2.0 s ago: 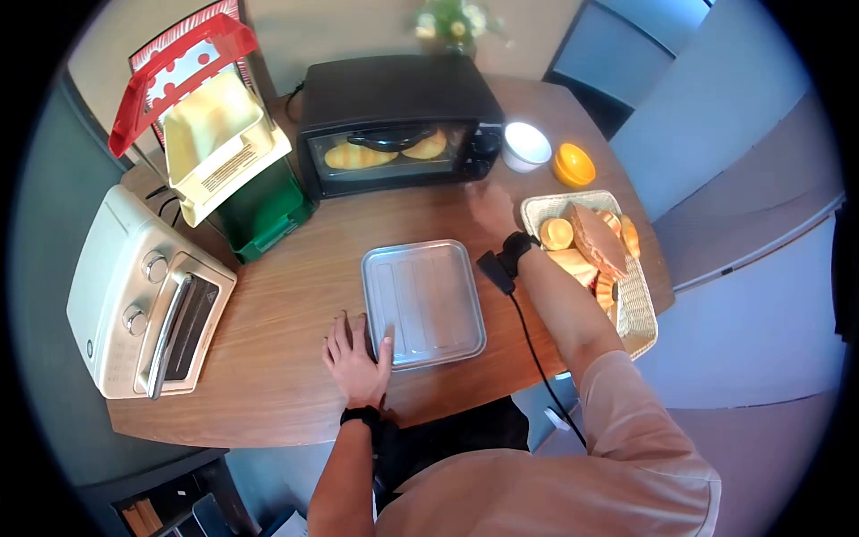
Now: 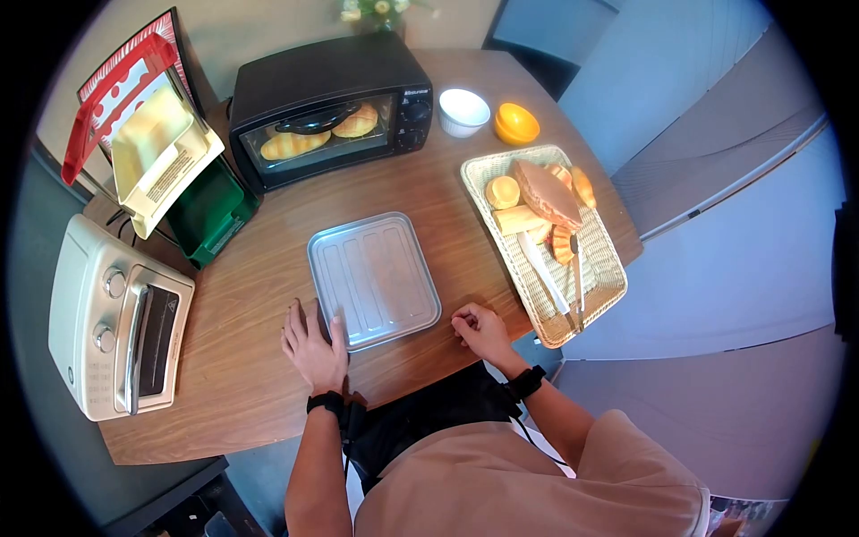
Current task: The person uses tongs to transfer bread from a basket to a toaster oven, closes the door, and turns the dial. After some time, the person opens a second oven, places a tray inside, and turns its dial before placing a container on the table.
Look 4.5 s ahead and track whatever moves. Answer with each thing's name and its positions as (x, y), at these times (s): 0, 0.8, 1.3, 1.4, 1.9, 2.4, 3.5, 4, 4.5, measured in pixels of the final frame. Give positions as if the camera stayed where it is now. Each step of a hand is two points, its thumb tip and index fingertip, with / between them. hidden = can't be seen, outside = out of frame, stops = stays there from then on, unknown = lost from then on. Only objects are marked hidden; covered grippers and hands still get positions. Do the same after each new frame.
white tongs: (556, 278) (558, 273) (562, 267) (568, 275) (569, 295) (569, 295) (596, 284) (585, 275) (596, 290)
white toaster oven door: (152, 342) (152, 342) (152, 342) (152, 342) (149, 334) (167, 355) (213, 365) stops
round pastry with dark berries: (562, 243) (562, 243) (562, 243) (562, 243) (562, 243) (562, 243) (562, 243) (566, 244) (565, 267)
right hand: (453, 315)/(454, 316) (548, 294)/(571, 276) (572, 297)/(598, 273) (584, 302)/(607, 277) (584, 322)/(604, 300) (584, 322)/(604, 303) (605, 311)/(625, 294) (598, 302)/(615, 284) (613, 315)/(615, 318)

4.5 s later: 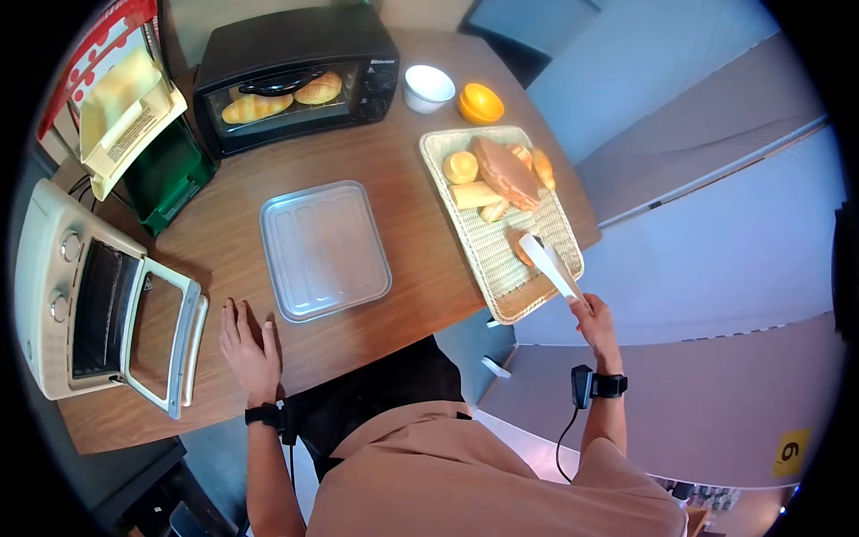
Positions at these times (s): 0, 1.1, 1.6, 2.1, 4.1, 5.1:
white tongs: (552, 270) (552, 294) (555, 283) (545, 273) (93, 284) (277, 263)
round pastry with dark berries: (521, 246) (522, 256) (517, 252) (515, 250) hidden (88, 265)
right hand: (569, 295)/(572, 299) (568, 321)/(583, 303) (571, 313)/(588, 293) (564, 296)/(579, 276) (111, 274)/(105, 260) (326, 296)/(331, 245)

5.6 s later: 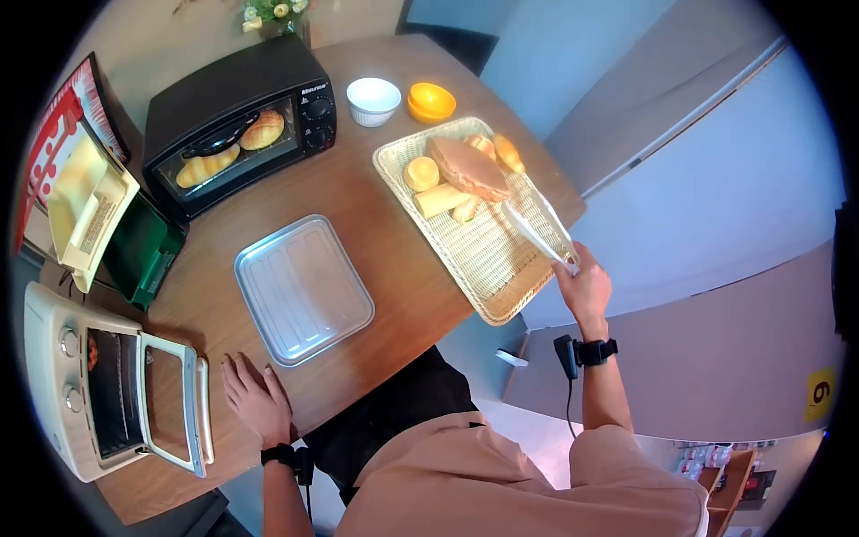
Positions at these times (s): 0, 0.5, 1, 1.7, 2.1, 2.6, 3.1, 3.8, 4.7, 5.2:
white tongs: (544, 228) (516, 202) (529, 238) (536, 247) (535, 250) (466, 268) (126, 384) (100, 408) (269, 320) (554, 194)
pastry with red and yellow fruit: hidden hidden (495, 225) (512, 225) (512, 226) (409, 243) (104, 397) hidden hidden hidden
right hand: (558, 256)/(576, 239) (535, 227)/(545, 199) (556, 254)/(552, 269) (556, 265)/(571, 254) (552, 269)/(567, 251) (514, 291)/(512, 261) (143, 387)/(136, 362) (109, 400)/(114, 396) (324, 348)/(319, 296) (566, 223)/(586, 199)

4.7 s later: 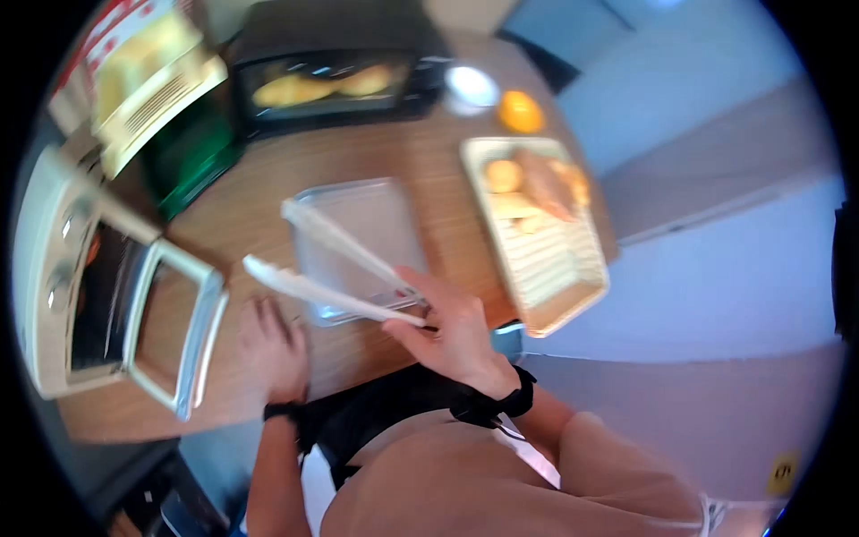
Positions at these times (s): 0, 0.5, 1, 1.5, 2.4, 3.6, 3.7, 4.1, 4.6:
white tongs: (342, 271) (612, 234) (603, 231) (598, 247) (606, 272) (546, 217) (564, 215) (562, 279) (565, 297)
orange croissant: (578, 187) (578, 187) (583, 196) (556, 260) stops
large flat brown bread: (545, 184) (545, 184) (545, 184) (545, 184) (580, 224) (560, 233) stops
long filled bread roll: (514, 205) (514, 205) (514, 205) (514, 205) (514, 205) (514, 205) (529, 187) (531, 253) (545, 258)
right hand: (395, 317)/(408, 262) (615, 263)/(637, 247) (607, 263)/(623, 254) (608, 284)/(628, 252) (622, 302)/(620, 299) (576, 249)/(583, 225) (588, 249)/(597, 227) (593, 298)/(588, 301) (583, 320)/(595, 312)

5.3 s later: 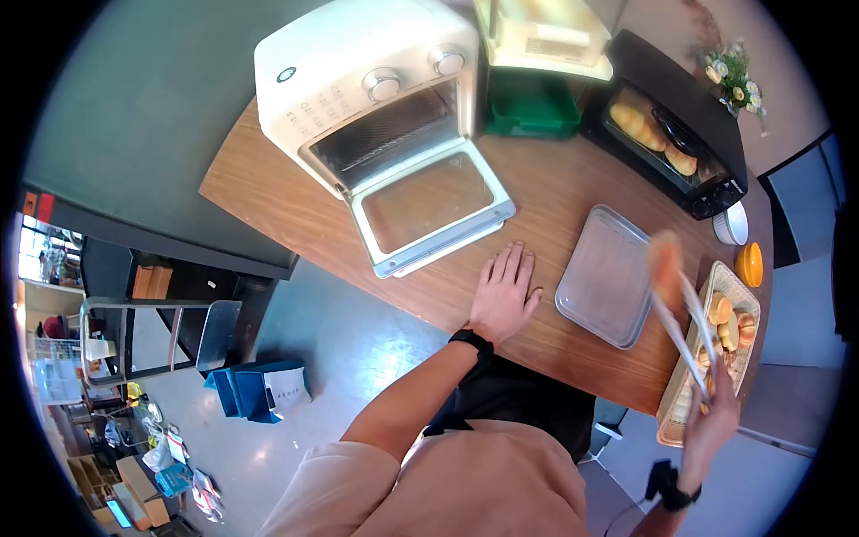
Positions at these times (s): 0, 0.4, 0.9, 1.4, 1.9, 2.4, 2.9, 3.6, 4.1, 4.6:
white tongs: (687, 336) (455, 136) (399, 117) (512, 163) (740, 380) (742, 355) (748, 358) (704, 422) (711, 433) (705, 409)
long filled bread roll: (664, 266) (406, 138) (366, 131) stops
yellow striped croissant: (729, 332) (729, 332) (729, 332) (729, 332) (729, 332) (732, 324) (739, 322) (697, 365) (696, 381) (693, 377)
right hand: (702, 386)/(720, 358) (517, 153)/(498, 119) (438, 117)/(427, 100) (559, 216)/(569, 167) (732, 405)/(752, 399) (745, 387)/(757, 369) (755, 386)/(759, 381) (713, 441)/(704, 440) (715, 461)/(710, 465) (712, 446)/(728, 428)

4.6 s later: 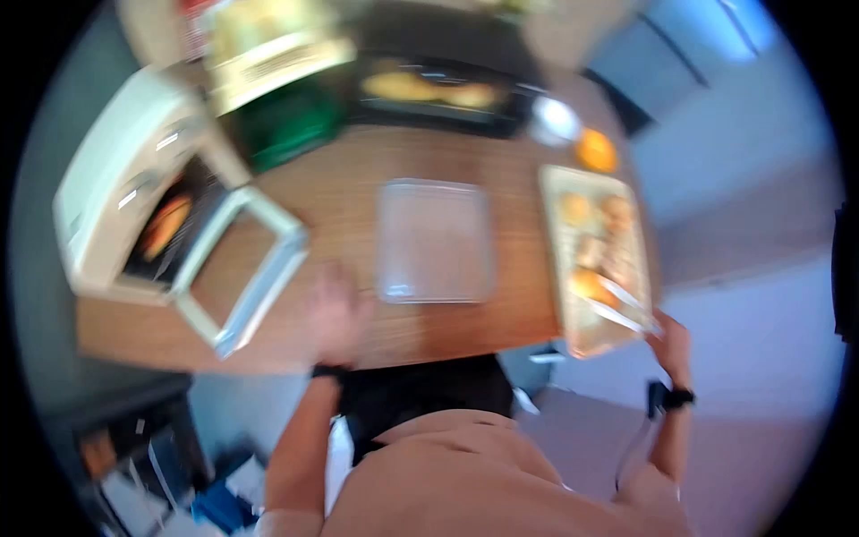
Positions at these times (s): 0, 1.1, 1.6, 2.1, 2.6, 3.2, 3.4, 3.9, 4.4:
white tongs: (621, 306) (589, 226) (636, 316) (615, 287) (610, 271) (609, 276) (610, 277) (536, 237) (224, 188)
yellow striped croissant: (591, 285) (539, 166) (592, 302) (592, 302) (592, 302) (592, 302) (592, 302) (592, 302) hidden
small oval bread: (589, 252) (589, 252) (589, 252) (589, 252) (588, 240) (591, 245) (592, 246) (497, 183) (211, 170)
right hand: (650, 335)/(657, 311) (618, 270)/(629, 248) (648, 340)/(658, 333) (623, 311)/(639, 302) (614, 297)/(631, 301) (617, 300)/(630, 297) (618, 303)/(632, 298) (575, 285)/(582, 260) (248, 194)/(258, 170)

